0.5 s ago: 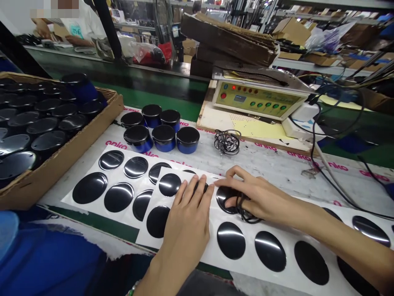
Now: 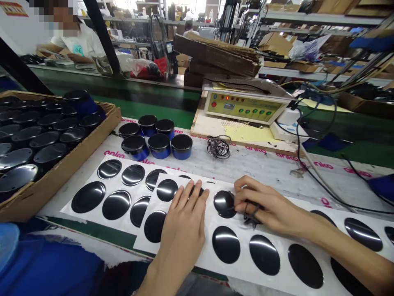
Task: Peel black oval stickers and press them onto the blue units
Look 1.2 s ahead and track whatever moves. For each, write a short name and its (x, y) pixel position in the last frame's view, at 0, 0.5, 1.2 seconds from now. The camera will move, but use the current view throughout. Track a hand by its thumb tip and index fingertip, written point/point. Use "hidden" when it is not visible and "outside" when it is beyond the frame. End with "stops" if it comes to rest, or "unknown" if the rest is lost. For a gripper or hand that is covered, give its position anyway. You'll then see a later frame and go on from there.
bunch of thin black sticker trim rings: (250, 215) (232, 141) (229, 148)
left hand: (197, 209)/(209, 190) (205, 212)/(212, 197) (223, 158)/(220, 161)
right hand: (244, 202)/(240, 210) (224, 135)/(226, 138) (245, 155)/(234, 147)

